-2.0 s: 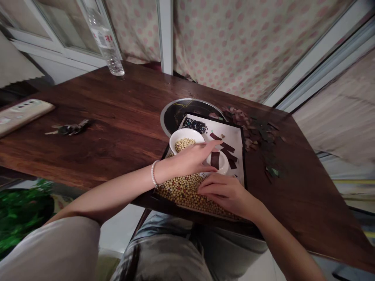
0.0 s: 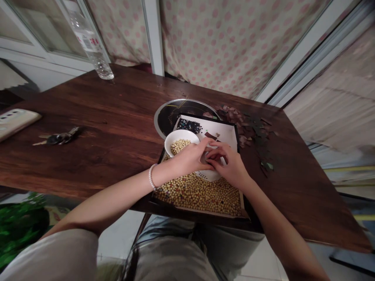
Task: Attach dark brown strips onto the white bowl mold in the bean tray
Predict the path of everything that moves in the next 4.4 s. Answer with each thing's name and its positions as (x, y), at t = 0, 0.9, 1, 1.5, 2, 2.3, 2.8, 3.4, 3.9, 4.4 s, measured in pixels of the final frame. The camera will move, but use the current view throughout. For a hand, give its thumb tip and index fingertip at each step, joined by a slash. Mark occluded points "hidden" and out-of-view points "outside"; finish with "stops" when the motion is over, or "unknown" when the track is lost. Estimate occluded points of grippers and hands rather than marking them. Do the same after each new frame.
right hand: (211, 162)/(209, 146) (217, 159)/(213, 155) (216, 159)/(213, 157) (218, 159)/(215, 157) (216, 159)/(216, 157) (215, 159)/(215, 159) (216, 159)/(218, 157) (215, 163)/(222, 162) (217, 159)/(222, 163) (224, 155)/(220, 152)

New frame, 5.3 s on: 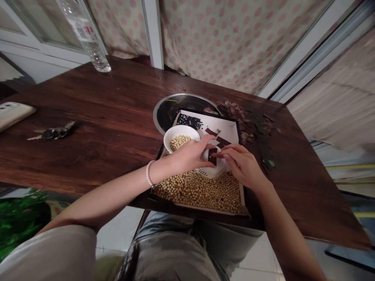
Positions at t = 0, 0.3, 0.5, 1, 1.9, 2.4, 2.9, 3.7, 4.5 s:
right hand: (225, 158)/(216, 158) (223, 162)/(214, 161) (224, 159)/(215, 157) (221, 164)/(212, 157) (222, 156)/(219, 157) (218, 156)/(217, 156) stops

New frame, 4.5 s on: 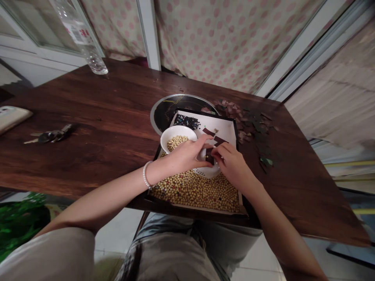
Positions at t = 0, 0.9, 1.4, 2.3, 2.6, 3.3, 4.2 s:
right hand: (215, 155)/(212, 158) (215, 157)/(209, 152) (214, 157)/(208, 154) (215, 155)/(215, 159) (219, 153)/(224, 154) (214, 156)/(215, 153) (211, 155)/(208, 149)

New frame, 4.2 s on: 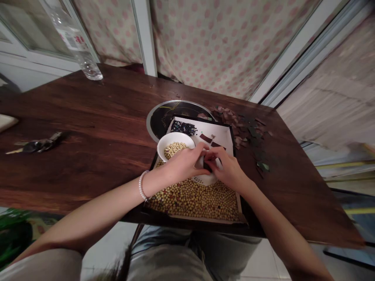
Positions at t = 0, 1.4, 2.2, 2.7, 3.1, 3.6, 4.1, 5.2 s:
left hand: (210, 174)/(208, 150) (209, 173)/(208, 153) (209, 173)/(208, 150) (207, 172)/(203, 158) (207, 171)/(211, 151) stops
right hand: (210, 162)/(207, 157) (215, 165)/(213, 156) (214, 165)/(215, 162) (195, 141)/(189, 139) (201, 210)/(195, 216) (202, 201)/(198, 205) (211, 164)/(209, 166) (213, 164)/(207, 155)

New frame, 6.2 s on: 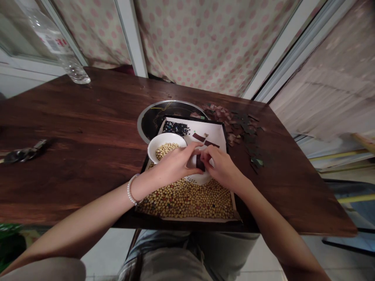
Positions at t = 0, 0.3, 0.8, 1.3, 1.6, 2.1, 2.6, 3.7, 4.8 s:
left hand: (200, 170)/(203, 146) (201, 171)/(203, 145) (203, 171)/(203, 144) (202, 172)/(203, 143) (203, 171)/(205, 143) (202, 175)/(207, 145) (202, 175)/(206, 145) (200, 173)/(199, 162) (202, 172)/(205, 150)
right hand: (206, 161)/(207, 164) (206, 167)/(208, 167) (207, 170)/(210, 169) (206, 169)/(211, 170) (206, 167)/(209, 168) (208, 161)/(210, 163) (209, 160)/(208, 163) (186, 147)/(184, 151) (190, 213)/(186, 218)

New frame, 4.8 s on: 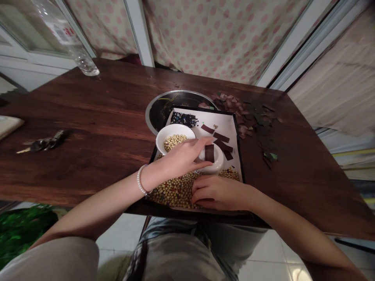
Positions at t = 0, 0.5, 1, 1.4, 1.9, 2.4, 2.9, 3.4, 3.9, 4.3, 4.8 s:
right hand: (198, 204)/(194, 209) (216, 152)/(211, 152) (215, 153)/(211, 142) (213, 154)/(214, 137) (218, 150)/(216, 139) (209, 158)/(205, 143) (210, 158)/(204, 149) (215, 149)/(211, 139) (215, 152)/(211, 148) (215, 156)/(211, 152) (215, 158)/(211, 154)

